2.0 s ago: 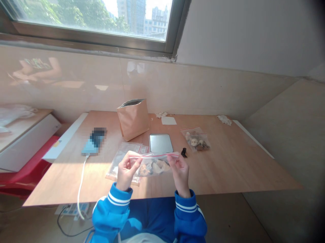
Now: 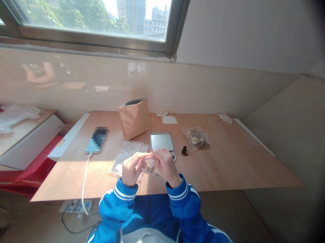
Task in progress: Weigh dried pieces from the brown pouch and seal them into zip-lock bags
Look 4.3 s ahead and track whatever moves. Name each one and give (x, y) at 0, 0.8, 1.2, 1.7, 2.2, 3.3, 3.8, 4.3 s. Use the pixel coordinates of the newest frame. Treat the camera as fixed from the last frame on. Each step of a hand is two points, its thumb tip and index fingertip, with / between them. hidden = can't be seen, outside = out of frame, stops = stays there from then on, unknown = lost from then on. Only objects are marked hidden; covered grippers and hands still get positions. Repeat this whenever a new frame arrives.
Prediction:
clear zip-lock bag of dried pieces: (149, 165) (144, 161) (150, 164) (148, 165) (149, 165) (150, 165) (190, 169) (207, 149)
left hand: (144, 158)/(149, 157) (134, 151)/(136, 152) (140, 152)/(141, 150) (148, 157)/(148, 159) (145, 156)/(147, 158) (131, 152)/(139, 158) (154, 157)/(164, 162) (129, 147)/(133, 144)
right hand: (154, 153)/(151, 161) (155, 156)/(156, 160) (162, 155)/(159, 160) (154, 160)/(151, 160) (152, 158)/(151, 160) (165, 157)/(161, 158) (214, 150)/(207, 156) (219, 136)/(222, 135)

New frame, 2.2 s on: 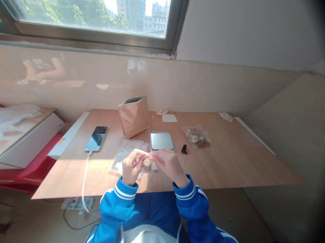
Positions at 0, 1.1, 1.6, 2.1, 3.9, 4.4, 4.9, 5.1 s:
clear zip-lock bag of dried pieces: (148, 163) (149, 163) (190, 167) (207, 147) stops
brown paper pouch: (135, 117) (135, 117) (135, 117) (135, 117) (143, 136) (138, 136) (139, 133) (141, 132)
left hand: (145, 154)/(146, 156) (131, 150)/(139, 156) (154, 156)/(164, 160) (129, 145)/(133, 143) (131, 135)/(130, 131) stops
right hand: (152, 157)/(151, 158) (165, 156)/(160, 156) (214, 148)/(207, 154) (219, 134)/(222, 134) unknown

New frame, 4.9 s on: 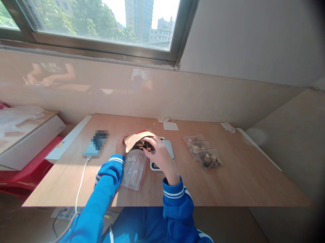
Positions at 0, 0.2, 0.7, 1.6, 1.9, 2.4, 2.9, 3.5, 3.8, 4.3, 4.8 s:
brown paper pouch: (139, 140) (141, 139) (140, 137) (142, 138) (141, 135) (142, 141) (136, 141) (138, 131) stops
brown and tan dried piece: hidden hidden (149, 138) (200, 130) (168, 146) (167, 147) (167, 149) (167, 149) (167, 149) (167, 149) hidden
dark rounded dried piece: hidden hidden hidden hidden hidden hidden hidden (185, 135) (161, 141) stops
right hand: (145, 149)/(141, 140) (148, 145)/(146, 135) (145, 137)/(146, 135) (200, 137)/(206, 134) (168, 146)/(167, 143) unknown

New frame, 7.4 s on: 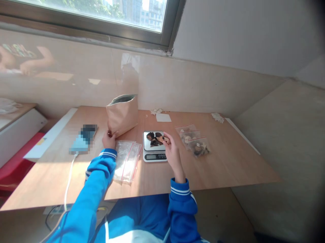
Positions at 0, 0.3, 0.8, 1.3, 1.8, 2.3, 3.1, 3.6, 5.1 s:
clear zip-lock bag with red strip: hidden hidden hidden hidden hidden (130, 161) (130, 161) (130, 161) (125, 152)
tan dried slice: (162, 140) (162, 145) (159, 152) (160, 144) (159, 144) (159, 144) hidden hidden hidden
small dark dried piece: hidden hidden (179, 150) (172, 153) (165, 156) (183, 159) (159, 147) (155, 148) (155, 148)
left hand: (118, 131)/(114, 132) (119, 131)/(115, 133) (119, 131)/(115, 133) (120, 132)/(116, 134) (122, 133)/(118, 133) (112, 135)/(109, 128) (124, 140)/(124, 147) (124, 140)/(124, 148) (124, 151)/(129, 149)
right hand: (165, 141)/(163, 134) (162, 146)/(161, 144) (177, 150)/(180, 147) (165, 146)/(165, 140) (165, 155)/(164, 154) (184, 161)/(182, 157) (159, 149)/(158, 149) (151, 160)/(146, 157) (130, 150)/(127, 148)

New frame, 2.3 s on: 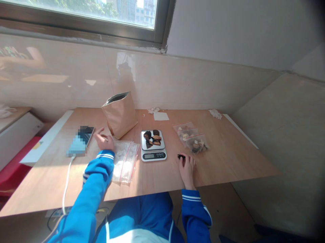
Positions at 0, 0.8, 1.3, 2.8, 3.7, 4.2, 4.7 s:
clear zip-lock bag with red strip: (125, 162) (125, 162) (125, 162) (121, 153) (127, 148) (131, 146) (139, 152)
small dark dried piece: (181, 157) (156, 146) (152, 147) (152, 147) (153, 145) (154, 144) (147, 140)
left hand: (109, 136)/(105, 129) (120, 140)/(121, 148) (119, 141)/(120, 148) (120, 152)/(126, 150) (120, 141)/(118, 150) (125, 137)/(125, 147) (134, 140)/(134, 147)
right hand: (182, 158)/(180, 155) (156, 148)/(155, 148) (149, 159)/(144, 157) (125, 150)/(123, 148) (151, 143)/(150, 137) (152, 145)/(152, 140) (142, 136)/(144, 135)

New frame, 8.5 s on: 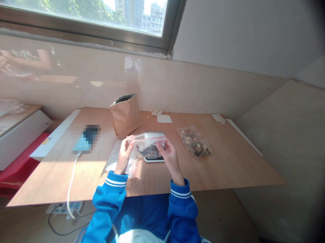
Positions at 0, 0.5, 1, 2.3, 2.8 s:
clear zip-lock bag with red strip: (148, 146) (147, 151) (148, 153) (151, 154) (147, 155)
left hand: (133, 142)/(133, 138) (132, 143)/(132, 145) (132, 144)/(134, 144) (137, 147)/(135, 147) (136, 149)/(135, 148)
right hand: (157, 144)/(156, 143) (167, 145)/(161, 145) (169, 146)/(166, 146) (167, 147)/(166, 147) (159, 148)/(156, 145)

